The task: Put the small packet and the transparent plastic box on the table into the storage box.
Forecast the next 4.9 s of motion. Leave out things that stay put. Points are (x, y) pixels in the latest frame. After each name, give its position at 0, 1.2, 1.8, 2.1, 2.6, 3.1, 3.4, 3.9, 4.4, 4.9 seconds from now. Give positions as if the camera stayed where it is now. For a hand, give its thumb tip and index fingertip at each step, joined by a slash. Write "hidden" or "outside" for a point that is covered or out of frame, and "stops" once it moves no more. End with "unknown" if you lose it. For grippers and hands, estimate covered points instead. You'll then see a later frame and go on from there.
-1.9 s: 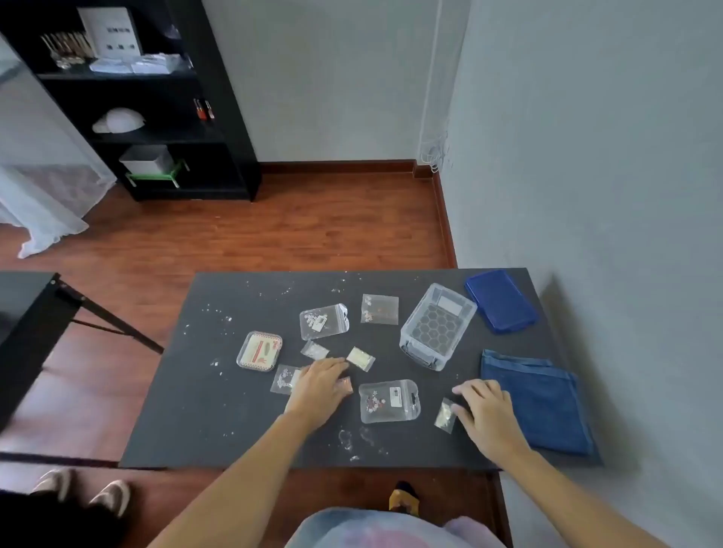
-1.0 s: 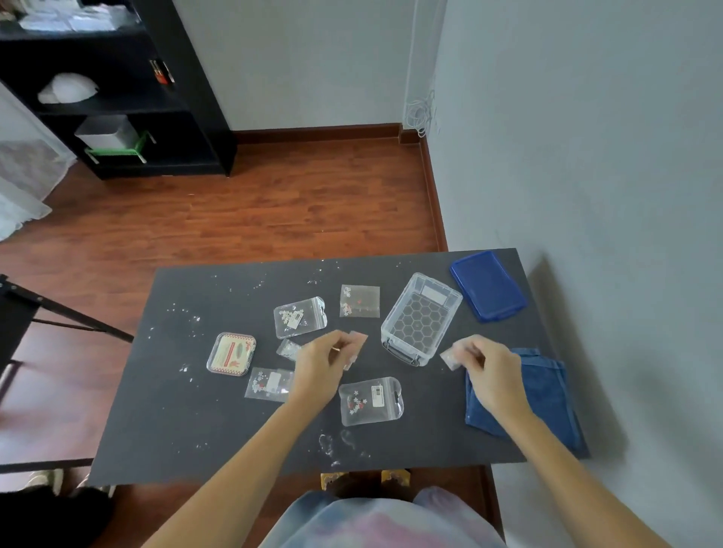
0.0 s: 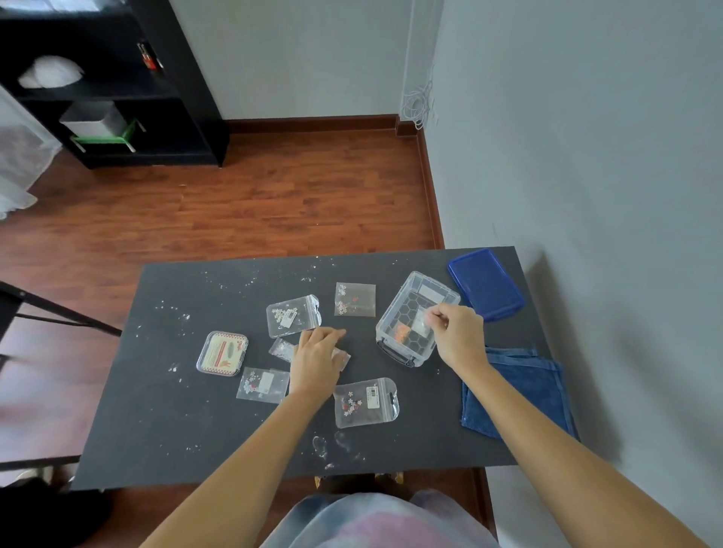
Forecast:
small cream packet: (340, 358) (362, 318) (409, 323) (403, 333) hidden hidden hidden hidden hidden hidden
clear pouch with red beads: (366, 402) (362, 403) (412, 381) (436, 317) (414, 316) (408, 321) hidden hidden hidden hidden
tiny white packet: (282, 349) (282, 349) (282, 349) (282, 349) (287, 349) (287, 343) (297, 333) (312, 328) hidden hidden
square clear packet: (355, 299) (355, 299) (355, 299) (355, 299) (355, 299) (355, 299) (352, 299) (348, 281) (431, 286) (414, 321)
left hand: (341, 349)/(341, 329) (360, 314)/(360, 313) (405, 327)/(403, 322) (343, 322)/(333, 307) (296, 350)/(272, 344) (290, 346)/(282, 353) (290, 332)/(293, 342) (303, 327)/(304, 332) (410, 315)/(408, 316) (355, 332)/(348, 312)
right hand: (430, 312)/(427, 326) (379, 416)/(382, 365) (437, 384)/(432, 383) (463, 319)/(462, 324) (436, 306)/(436, 319) (407, 284)/(410, 273) (361, 297)/(364, 274) (360, 280)/(362, 284) (447, 277)/(444, 279) (429, 299)/(420, 312)

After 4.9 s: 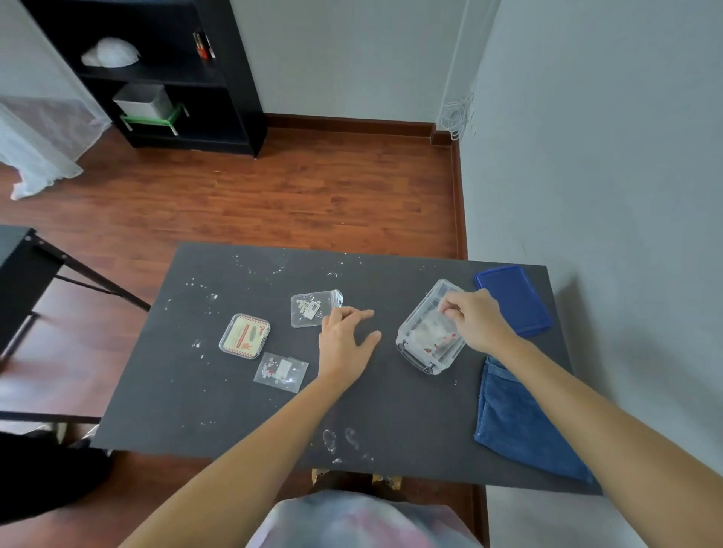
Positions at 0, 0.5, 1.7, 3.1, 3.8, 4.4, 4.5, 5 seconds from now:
small labeled bead packet: (280, 372) (284, 372) (334, 327) hidden hidden hidden hidden hidden
clear pouch with white beads: (315, 307) (315, 307) (390, 275) hidden hidden hidden hidden hidden
small transparent plastic box with label: (244, 336) (244, 336) (244, 336) (247, 328) (284, 317) (369, 311) (382, 321) (402, 334)
clear storage box: (434, 329) (434, 329) (434, 329) (442, 326) (399, 340) stops
left hand: (378, 332)/(372, 311) (288, 382)/(293, 342) (338, 331)/(344, 311) (282, 339)/(252, 311) (303, 321)/(292, 297) (376, 325)/(358, 301) (387, 341)/(364, 311) (389, 374)/(365, 306)
right hand: (456, 308)/(445, 319) (385, 300)/(378, 285) (415, 284)/(410, 279) (445, 319)/(459, 297) (446, 325)/(441, 329) (404, 316)/(386, 339) (398, 313)/(393, 334) (410, 325)/(418, 339)

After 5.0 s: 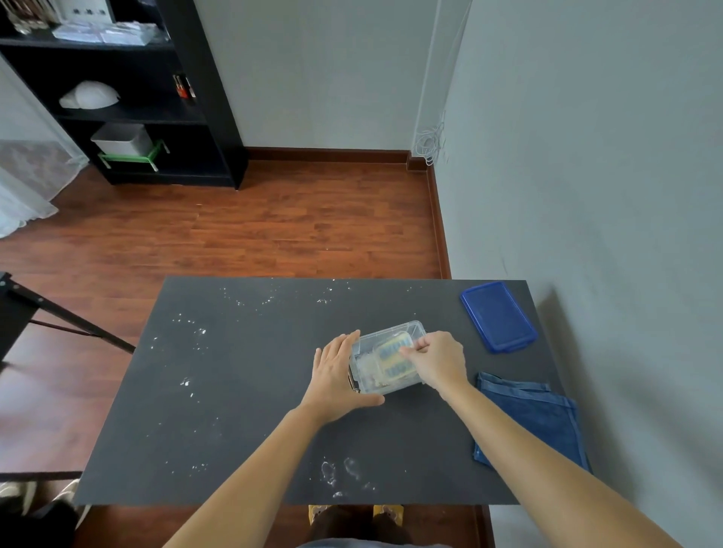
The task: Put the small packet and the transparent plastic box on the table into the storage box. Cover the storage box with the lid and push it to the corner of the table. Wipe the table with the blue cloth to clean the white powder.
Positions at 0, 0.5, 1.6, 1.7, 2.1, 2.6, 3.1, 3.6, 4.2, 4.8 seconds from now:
clear storage box: (389, 358) (393, 360) (384, 364) (384, 363) (383, 365) (387, 364) (385, 363) (475, 318) (513, 287) (511, 288)
blue plastic lid: (497, 316) (497, 316) (384, 358) (384, 357) (383, 359) (387, 357) (386, 358) (477, 312) (514, 279) (514, 278)
left hand: (384, 397)/(356, 331) (379, 398)/(362, 333) (355, 363)/(351, 346) (355, 362)/(351, 346) (353, 363)/(353, 351) (353, 364)/(353, 360) (344, 366)/(342, 378) (431, 319)/(438, 319) (482, 294)/(488, 278) (347, 348)/(340, 327)
right hand: (401, 347)/(410, 360) (458, 316)/(464, 317) (407, 391)/(390, 321) (406, 389)/(390, 319) (402, 392)/(388, 320) (403, 368)/(422, 358) (407, 363)/(436, 342) (501, 320)/(506, 318) (538, 285)/(539, 281) (504, 405)/(513, 381)

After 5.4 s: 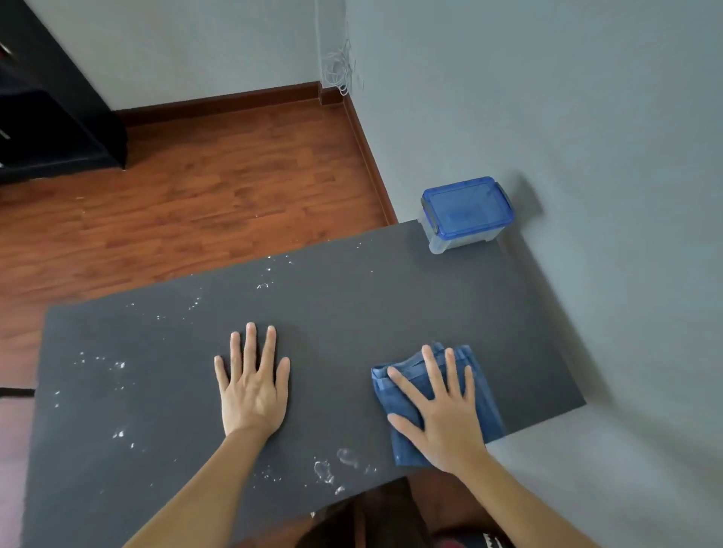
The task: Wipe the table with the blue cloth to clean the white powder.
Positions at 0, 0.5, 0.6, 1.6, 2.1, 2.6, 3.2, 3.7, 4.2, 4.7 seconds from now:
folded blue cloth: (436, 404) (400, 395) (444, 421) (368, 272) (370, 254) (371, 274) (359, 279) (392, 306) (439, 389) (327, 473)
left hand: (279, 359)/(265, 331) (280, 362)/(267, 332) (279, 361)/(266, 331) (281, 363)/(268, 334) (282, 360)/(268, 332) (282, 360)/(264, 331) (254, 363)/(229, 341) (203, 395)/(187, 369) outside outside/(23, 538)
right hand: (394, 411)/(399, 367) (355, 398)/(366, 356) (399, 425)/(410, 380) (326, 274)/(340, 242) (329, 248)/(348, 222) (331, 263)/(348, 236) (320, 273)/(320, 248) (355, 304)/(352, 279) (400, 395)/(397, 358) (280, 494)/(275, 451)

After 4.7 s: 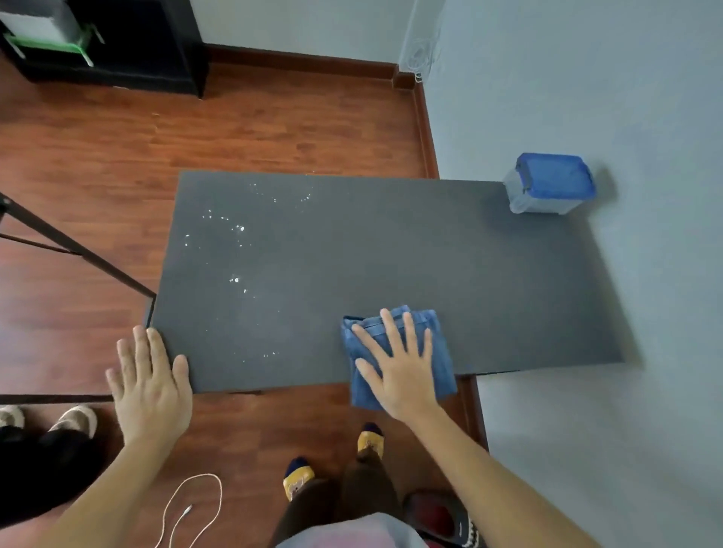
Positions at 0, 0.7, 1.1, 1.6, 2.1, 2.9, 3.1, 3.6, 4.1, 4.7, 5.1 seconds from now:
folded blue cloth: (398, 357) (343, 366) (257, 328) (293, 330) (475, 344) (332, 324) (323, 228) (304, 218) (323, 228) (248, 238) (297, 234)
left hand: (178, 360)/(149, 337) (173, 360)/(148, 333) (173, 361)/(148, 334) (173, 360)/(148, 332) (174, 361)/(149, 333) (209, 321)/(158, 321) (206, 321)/(153, 319) (207, 316)/(157, 318) stops
right hand: (363, 358)/(362, 326) (308, 388)/(293, 358) (217, 345)/(203, 315) (249, 337)/(248, 304) (441, 321)/(462, 302) (296, 344)/(280, 314) (293, 241)/(279, 220) (267, 230)/(263, 203) (290, 234)/(291, 208) (209, 255)/(201, 227) (260, 241)/(266, 210)

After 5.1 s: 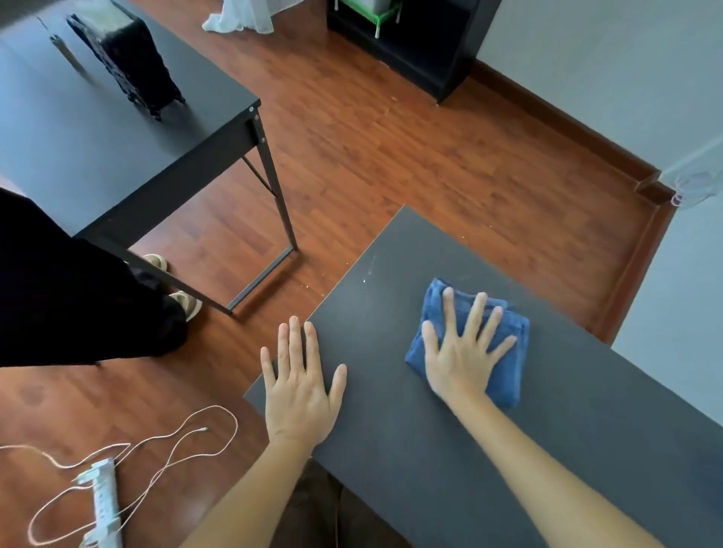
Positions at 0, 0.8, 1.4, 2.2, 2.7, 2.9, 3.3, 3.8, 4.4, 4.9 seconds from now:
folded blue cloth: (469, 343) (423, 253) (535, 429) (469, 358) (389, 291) (474, 346) (395, 320) (470, 460) outside (613, 413)
left hand: (337, 363)/(304, 328) (334, 367)/(300, 330) (337, 367)/(301, 328) (338, 366)/(304, 328) (335, 367)/(301, 330) (338, 364)/(304, 328) (327, 363)/(302, 327) (337, 373)/(315, 331) (469, 454)/(439, 394) (504, 455)/(480, 395)
right hand: (429, 324)/(454, 294) (387, 238)/(405, 212) (500, 396)/(533, 379) (425, 347)/(442, 312) (352, 289)/(359, 257) (429, 332)/(453, 302) (357, 313)/(366, 280) (428, 426)/(465, 398) (508, 518)/(541, 484) (571, 389)/(594, 360)

